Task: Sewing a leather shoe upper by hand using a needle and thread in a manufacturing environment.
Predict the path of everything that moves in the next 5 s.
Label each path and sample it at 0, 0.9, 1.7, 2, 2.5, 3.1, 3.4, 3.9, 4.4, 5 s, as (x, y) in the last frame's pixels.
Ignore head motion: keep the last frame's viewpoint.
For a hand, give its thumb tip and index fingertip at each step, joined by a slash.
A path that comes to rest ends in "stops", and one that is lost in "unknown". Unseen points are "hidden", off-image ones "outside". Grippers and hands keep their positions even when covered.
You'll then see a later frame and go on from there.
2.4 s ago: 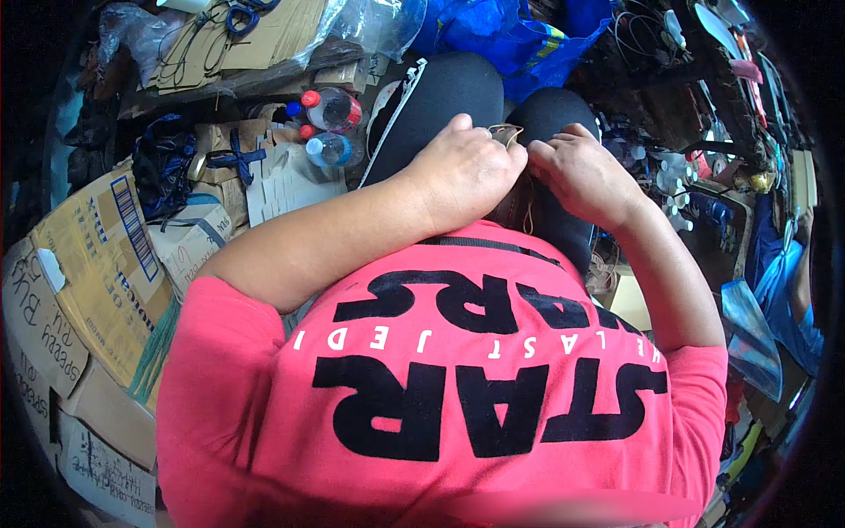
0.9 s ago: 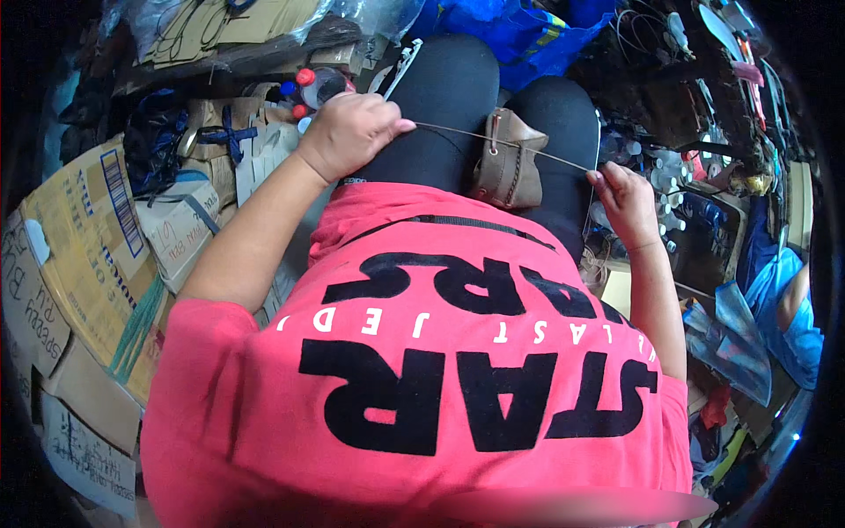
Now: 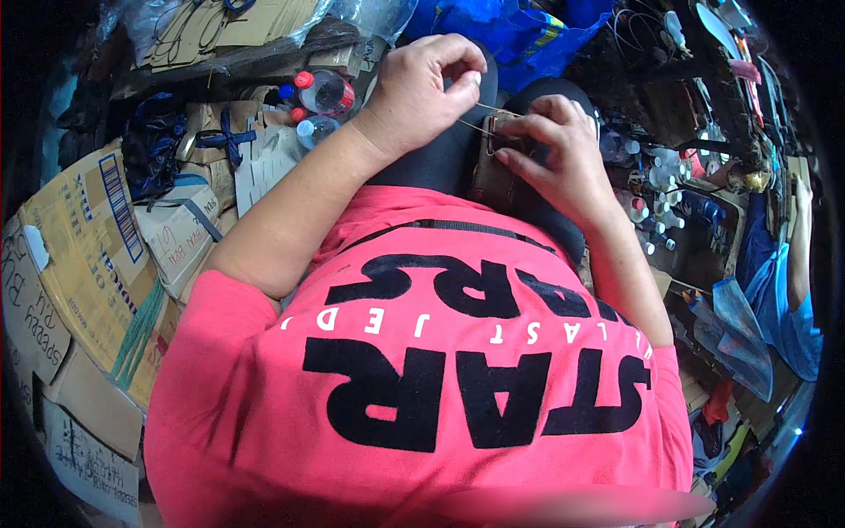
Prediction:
brown leather shoe upper: (502, 169) (507, 168) (522, 202) (518, 193) (512, 181) (505, 166) (499, 161) (498, 161) (493, 168) (518, 172)
tan thread with needles: (483, 120) (517, 151) (446, 120) (442, 113) (408, 120) (508, 131) (486, 133) (482, 132) (511, 116) (508, 144)
left hand: (475, 76)/(480, 69) (487, 145)/(498, 139) (525, 193)/(525, 183) (542, 185)/(538, 181) (536, 190)/(531, 185) (476, 161)/(491, 146) (451, 127)/(458, 120) (474, 105)/(482, 102) (481, 137)/(487, 132) (501, 199)/(521, 120)
right hand: (511, 150)/(512, 125) (531, 181)/(535, 174) (577, 166)/(574, 157) (542, 171)/(550, 155) (510, 164)/(512, 143) (527, 180)/(528, 161) (533, 183)/(528, 156) (528, 189)/(525, 157) (525, 188)/(522, 156) (553, 186)/(550, 172)

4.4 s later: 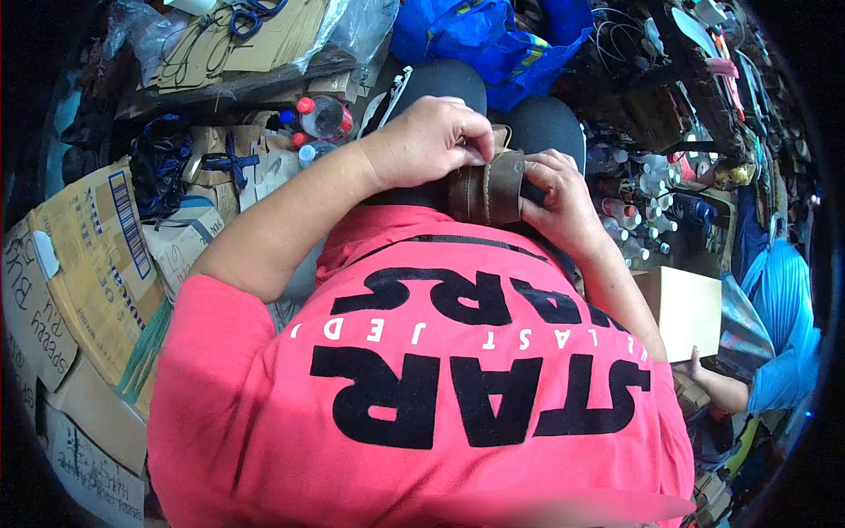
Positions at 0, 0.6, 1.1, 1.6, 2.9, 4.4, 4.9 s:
brown leather shoe upper: (487, 185) (511, 187) (512, 180) (497, 178) stops
tan thread with needles: (502, 135) (501, 161) (559, 208) (553, 162) (512, 164) (491, 158) (497, 145)
left hand: (475, 157)/(481, 151) (496, 214)/(512, 138) (496, 202)/(500, 108) (474, 161)/(432, 161) (464, 145)/(484, 135) (476, 145)/(486, 149) (498, 172)/(507, 132)
right hand: (518, 203)/(515, 172) (544, 198)/(542, 185) (597, 245)/(596, 237) (679, 149)/(669, 154) (532, 188)/(533, 203) (536, 200)/(537, 176) (530, 185)/(526, 167)

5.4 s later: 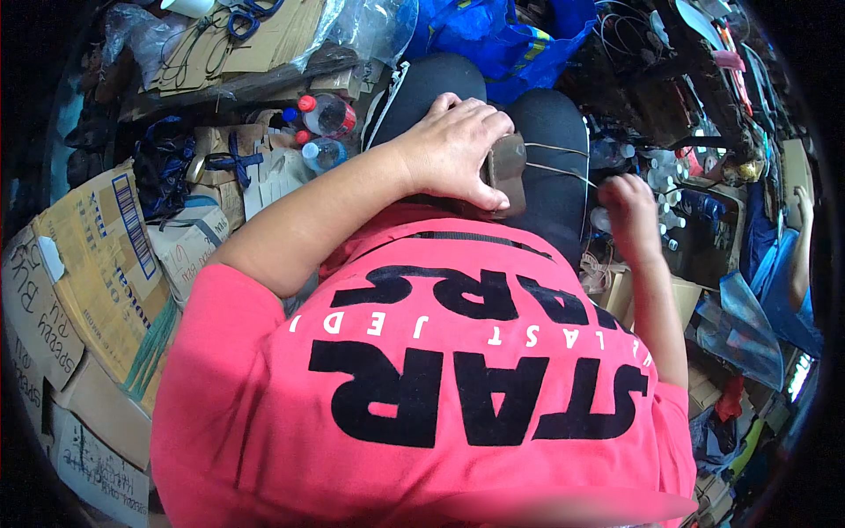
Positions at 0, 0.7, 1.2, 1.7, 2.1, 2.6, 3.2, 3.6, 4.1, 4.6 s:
brown leather shoe upper: (506, 174) (528, 181) (508, 182) (508, 182) (508, 182) (508, 182) (456, 147) (444, 118) (495, 132) (495, 132)
tan thread with needles: (560, 166) (592, 173) (584, 165) (598, 173) (639, 150) (608, 144) (410, 62) (368, 40) (386, 61) (572, 93)
left hand: (498, 203)/(510, 133) (514, 204)/(516, 150) (662, 157)/(645, 157) (640, 167)/(623, 168) (627, 157)/(626, 157) (610, 45)/(611, 63) outside outside outside (607, 14)/(608, 39)
right hand: (605, 199)/(603, 194) (689, 158)/(682, 155) (622, 192)/(614, 174) (682, 184)/(669, 170) (653, 151)/(656, 143) (650, 181)/(633, 173) (493, 132)/(504, 149) (473, 151)/(484, 166) (563, 114)/(532, 96) (673, 78)/(613, 72)

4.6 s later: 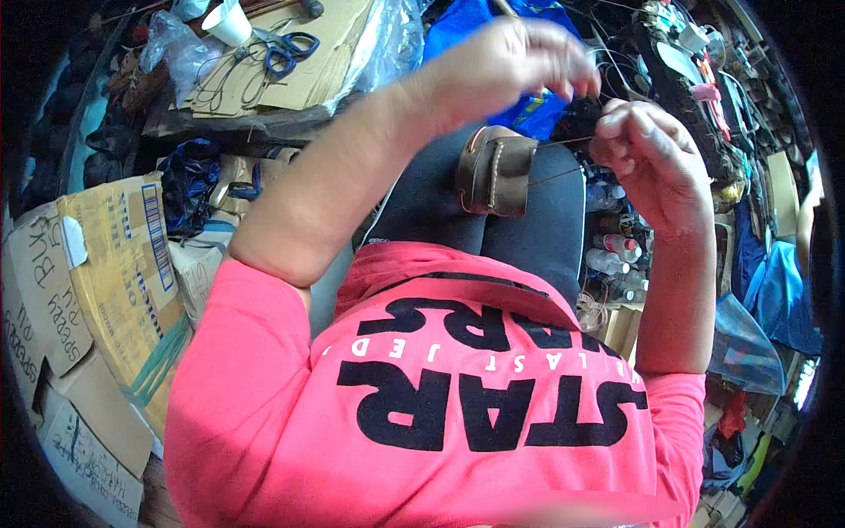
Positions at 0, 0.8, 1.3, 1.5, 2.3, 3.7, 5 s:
brown leather shoe upper: (495, 172) (495, 172) (495, 172) (495, 172) (458, 134) (514, 205) (514, 205)
tan thread with needles: (568, 143) (596, 112) (576, 140) (575, 130) (483, 165) (569, 210) (579, 215)
blue-handled scissors: (281, 50) (281, 50) (281, 50) (281, 50) (281, 50) (295, 36) (675, 225)
left hand: (594, 77)/(595, 96) (601, 59)/(619, 62) (584, 92)/(589, 88) (551, 64)/(552, 66) outside/(290, 2) (302, 44)/(309, 37) (558, 223)/(524, 181)
right hand: (644, 122)/(599, 123) (620, 96)/(622, 83) (596, 112)/(589, 111) (602, 119)/(595, 122) (502, 179)/(506, 187) (644, 193)/(639, 192) (653, 232)/(642, 211)

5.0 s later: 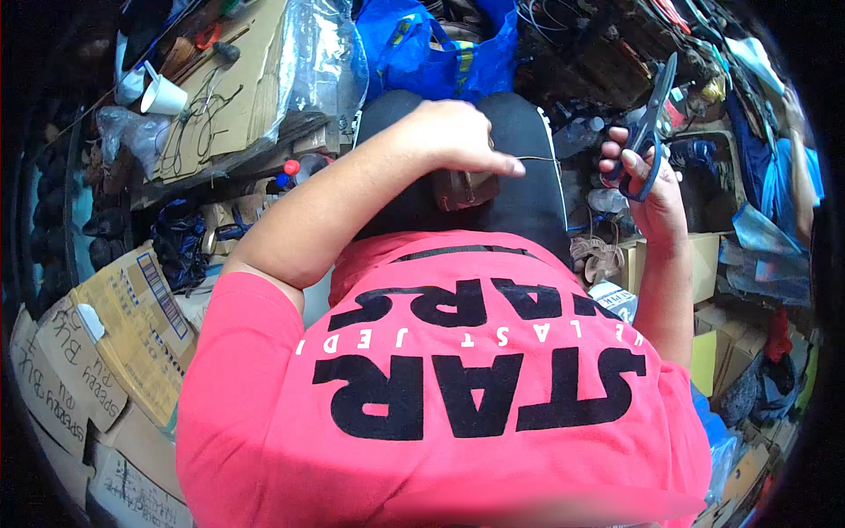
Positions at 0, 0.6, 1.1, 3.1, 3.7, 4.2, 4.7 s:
tan thread with needles: (541, 158) (528, 150) (600, 74) (622, 97) (517, 14) outside (245, 94)
blue-handled scissors: (647, 139) (669, 173) (575, 218) (545, 176) (548, 183) (552, 157) (471, 58)
left hand: (519, 173)/(477, 141) (554, 130)/(541, 87) (599, 92)/(575, 107) (610, 92)/(592, 110) (620, 115)/(609, 121) outside (230, 90)/(218, 77)
right hand: (628, 154)/(612, 135) (660, 184)/(642, 174) (570, 261)/(584, 215) (535, 207)/(560, 185) (547, 195)/(546, 151) (559, 184)/(566, 165) (492, 88)/(489, 82)

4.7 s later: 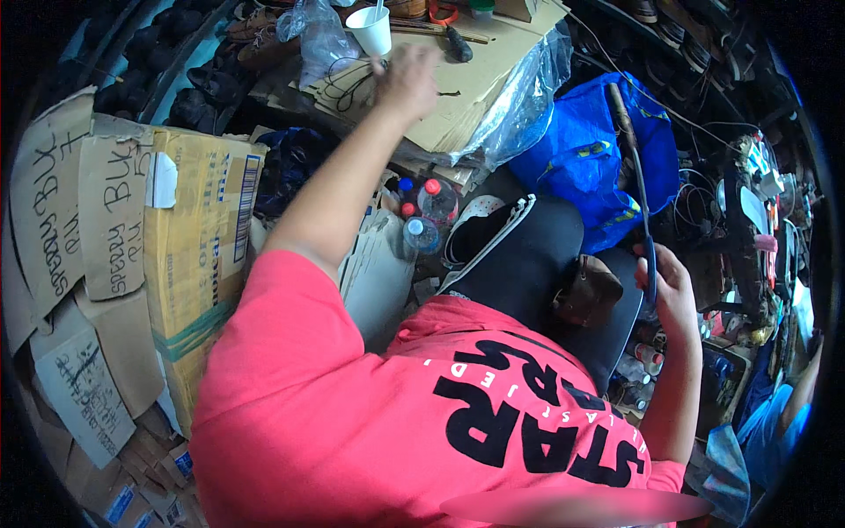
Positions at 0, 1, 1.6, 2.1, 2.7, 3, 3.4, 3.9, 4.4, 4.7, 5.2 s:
brown leather shoe upper: (588, 292) (588, 292) (589, 292) (650, 316) (650, 361) (637, 415) (589, 409) (587, 409) (576, 401) (584, 404) (560, 402)
blue-handled scissors: (648, 238) (455, 69) (451, 65) (451, 65) (451, 65) (451, 65) (451, 65) (451, 65) (451, 65) (451, 65) hidden
left hand: (434, 79)/(431, 58) (432, 101)/(427, 78) (422, 87)/(415, 63) (618, 271)/(622, 236) (645, 307)/(659, 295) (622, 283)/(631, 271) (632, 273)/(641, 265) (637, 264)/(647, 256) (631, 265)/(640, 257) (631, 258)/(640, 253) (641, 252)/(649, 246)
right hand: (639, 263)/(637, 252) (468, 77)/(484, 76) (591, 278)/(599, 261) (662, 365)/(676, 307) (663, 389)/(670, 372) (614, 438)/(620, 433) (567, 420)/(573, 427) (559, 416)/(570, 411) (533, 394)/(550, 401) (540, 404)/(549, 407) (518, 408)/(534, 408)

